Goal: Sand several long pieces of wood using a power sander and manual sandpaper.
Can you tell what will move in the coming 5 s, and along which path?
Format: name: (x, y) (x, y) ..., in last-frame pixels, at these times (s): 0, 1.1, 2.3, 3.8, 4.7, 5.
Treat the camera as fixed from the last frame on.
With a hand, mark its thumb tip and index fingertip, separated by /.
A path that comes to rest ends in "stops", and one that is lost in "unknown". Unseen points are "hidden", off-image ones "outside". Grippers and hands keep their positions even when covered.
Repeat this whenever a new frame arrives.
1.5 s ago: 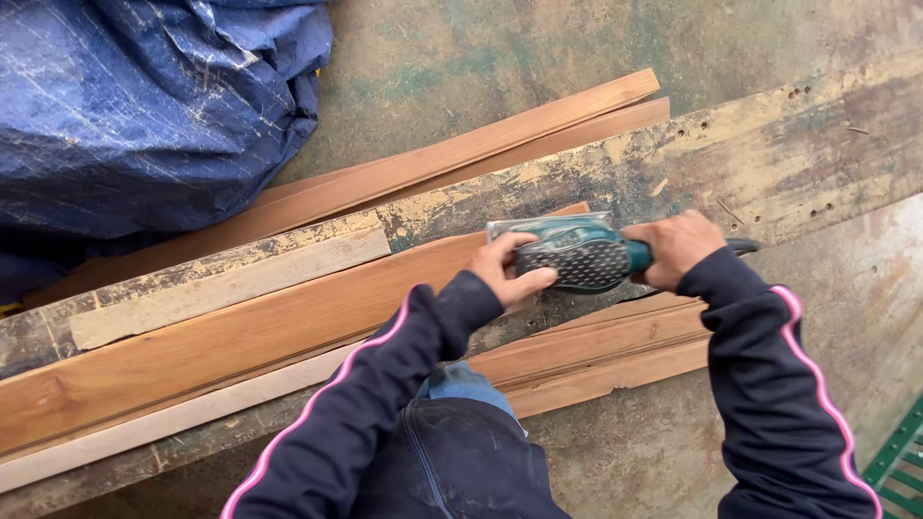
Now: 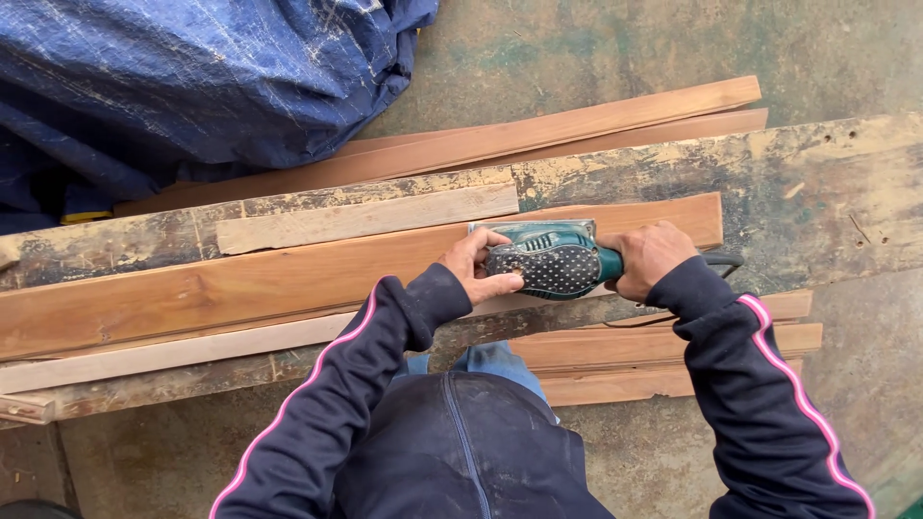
teal and black power sander: (551, 261) (431, 299) (566, 261) (750, 240) (789, 212) (785, 236)
left hand: (516, 284)/(507, 246) (366, 322)/(366, 293) (538, 276)/(525, 253) (770, 233)/(762, 181) (815, 183)/(805, 135) (800, 214)/(785, 168)
right hand: (610, 283)/(604, 257) (511, 322)/(505, 298) (617, 294)/(613, 263) (749, 304)/(765, 284) (774, 269)/(790, 258) (780, 292)/(796, 279)

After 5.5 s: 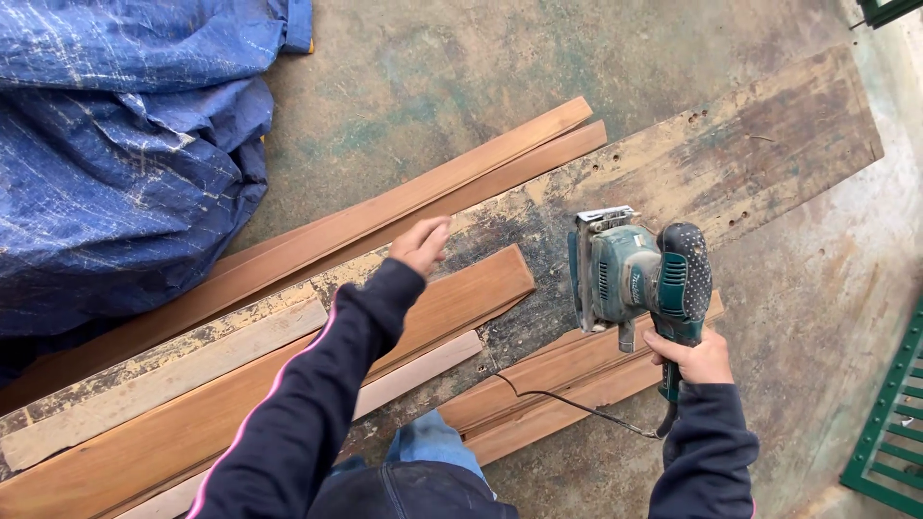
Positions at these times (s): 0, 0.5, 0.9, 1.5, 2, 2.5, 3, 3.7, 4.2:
teal and black power sander: (645, 278) (639, 254) (612, 245) hidden hidden hidden hidden (605, 232) (605, 232)
left hand: (443, 230)/(449, 220) (358, 312)/(368, 301) (321, 341)/(332, 329) (143, 517)/(131, 499) outside outside outside outside outside
right hand: (648, 338)/(659, 338) (638, 309)/(649, 312) (615, 293)/(630, 292) (307, 387)/(308, 349) outside/(48, 506) outside outside outside outside

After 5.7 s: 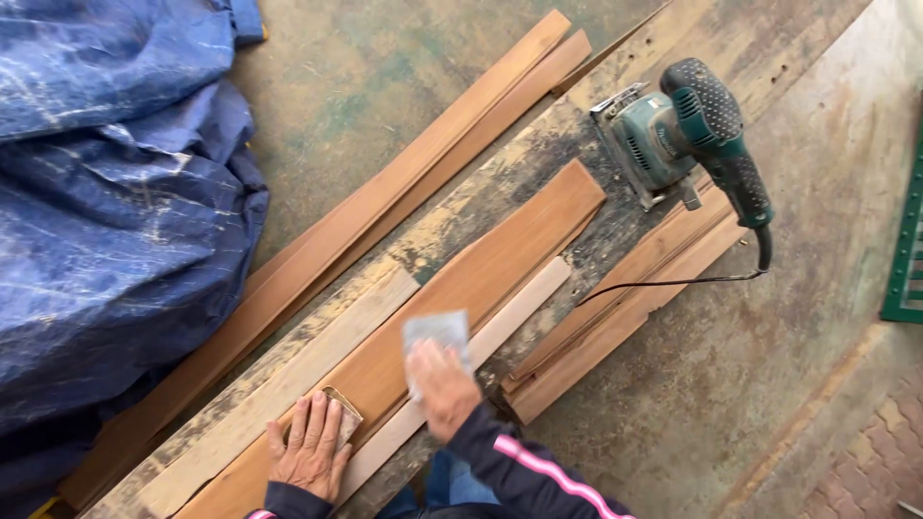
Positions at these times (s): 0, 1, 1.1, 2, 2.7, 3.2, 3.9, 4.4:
folded light grey sandpaper: (437, 346) (523, 242) (596, 176) (594, 174) (598, 215) (511, 262) (563, 229) (490, 302)
folded brown sandpaper: (333, 417) (351, 416) (347, 415) (346, 412) (344, 413) (346, 412) (357, 412) (385, 404)
left hand: (349, 447)/(333, 404) (354, 446)/(337, 409) (355, 448)/(336, 410) (354, 446)/(336, 406) (354, 448)/(336, 408) (357, 444)/(342, 403) (377, 431)/(367, 387) (393, 429)/(392, 385)
right hand: (419, 389)/(413, 355) (505, 281)/(496, 257) (570, 202)/(569, 174) (553, 195)/(557, 172) (566, 231)/(573, 209) (498, 297)/(490, 270) (535, 250)/(541, 221) (473, 335)/(467, 309)

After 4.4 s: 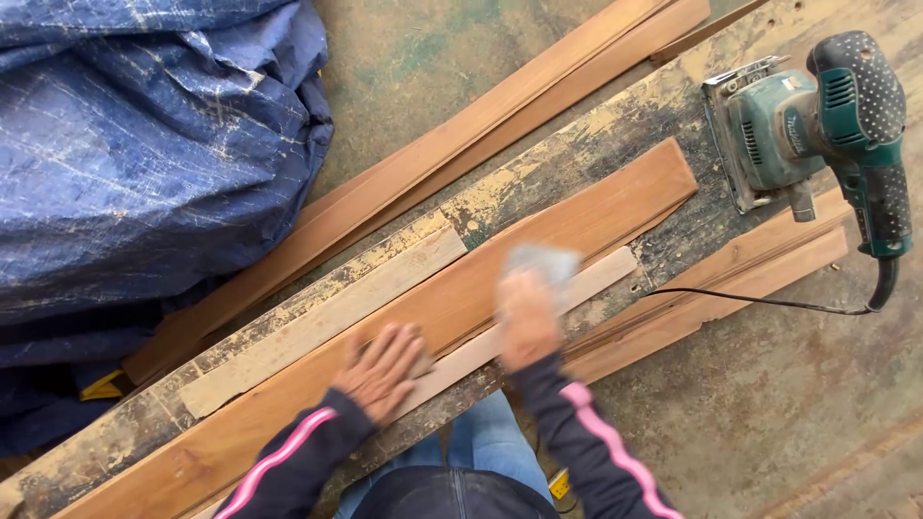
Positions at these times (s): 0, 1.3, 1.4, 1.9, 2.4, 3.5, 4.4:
folded light grey sandpaper: (538, 275) (681, 202) (649, 223) (320, 454) (229, 441) (332, 385) (328, 385)
folded brown sandpaper: (407, 356) (355, 373) (359, 372) (327, 412) (329, 384) (427, 342) (513, 303)
left hand: (409, 380)/(416, 337) (358, 401)/(361, 360) (366, 400)/(371, 359) (326, 441)/(333, 411) (218, 465)/(219, 429) (341, 419)/(352, 377) (343, 416)/(346, 375)
right hand: (510, 305)/(510, 278) (628, 224)/(629, 215) (608, 236)/(613, 215) (326, 495)/(303, 474) (329, 411)/(334, 368) (437, 353)/(438, 318) (518, 315)/(523, 286)

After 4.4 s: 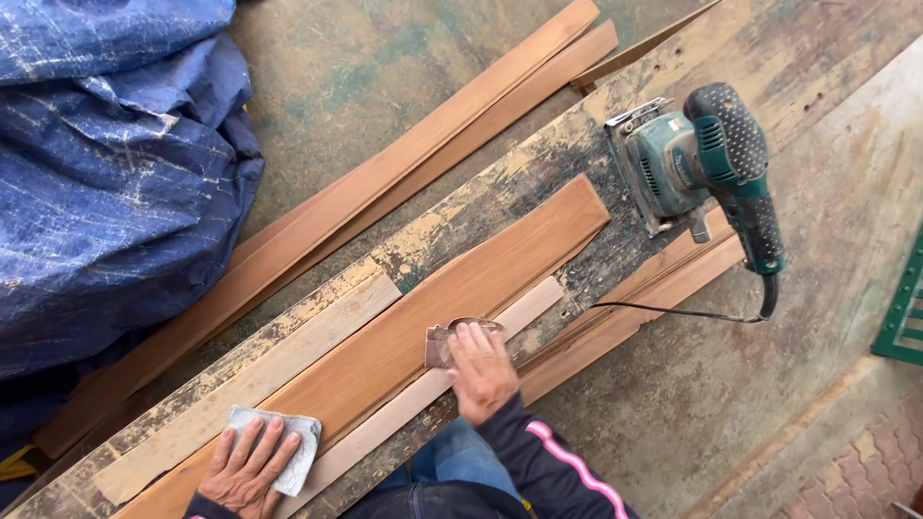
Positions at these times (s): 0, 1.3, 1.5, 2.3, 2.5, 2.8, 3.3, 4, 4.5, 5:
folded light grey sandpaper: (275, 447) (498, 299) (358, 398) (339, 406) (341, 406) (339, 405) (339, 405) (340, 399) (335, 411) (202, 501)
folded brown sandpaper: (457, 343) (576, 226) (440, 363) (581, 200) (465, 292) (536, 253) (544, 254) (429, 316) (459, 288) (483, 292)
left hand: (295, 477)/(295, 434) (500, 334)/(519, 295) (348, 427)/(374, 390) (334, 436)/(356, 400) (339, 434)/(359, 396) (336, 433)/(357, 396) (330, 431)/(355, 395) (335, 435)/(359, 394) (325, 448)/(348, 408) outside/(215, 493)
right hand: (464, 354)/(465, 325) (570, 245)/(581, 222) (458, 365)/(463, 339) (572, 208)/(580, 207) (474, 297)/(478, 275) (527, 272)/(543, 249) (536, 273)/(552, 250) (422, 337)/(429, 310) (448, 312)/(461, 285) (469, 311)/(483, 290)

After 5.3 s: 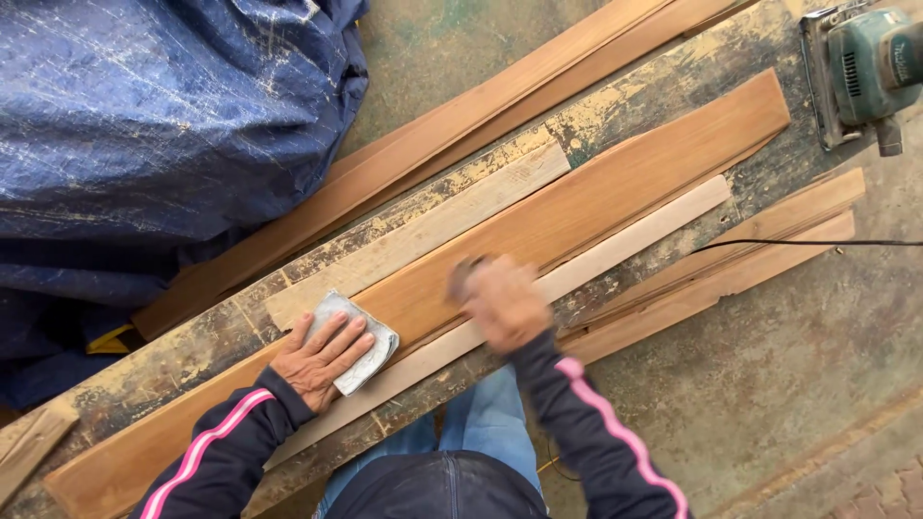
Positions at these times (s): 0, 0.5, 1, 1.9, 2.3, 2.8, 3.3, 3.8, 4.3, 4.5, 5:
folded light grey sandpaper: (352, 340) (352, 342) (392, 324) (442, 278) (443, 275) (445, 277) (446, 275) (444, 276) (396, 301) (302, 356) (302, 355)
folded brown sandpaper: (476, 281) (469, 275) (542, 210) (724, 151) (713, 154) (690, 130) (749, 94) (720, 106) (609, 191) (645, 195) (589, 237)
left hand: (344, 370)/(369, 334) (347, 374)/(367, 334) (379, 358)/(408, 313) (443, 304)/(456, 265) (444, 303)/(458, 264) (446, 306)/(459, 266) (445, 303)/(459, 263) (439, 305)/(456, 264) (389, 334)/(410, 297) (309, 383)/(313, 345) (313, 385)/(315, 346)
right hand: (469, 299)/(477, 278) (454, 295)/(464, 279) (528, 236)/(537, 208) (718, 164)/(727, 143) (711, 166)/(710, 164) (665, 159)/(663, 158) (721, 120)/(715, 118) (719, 123)/(715, 123) (612, 207)/(610, 189) (640, 203)/(646, 190) (574, 250)/(578, 232)

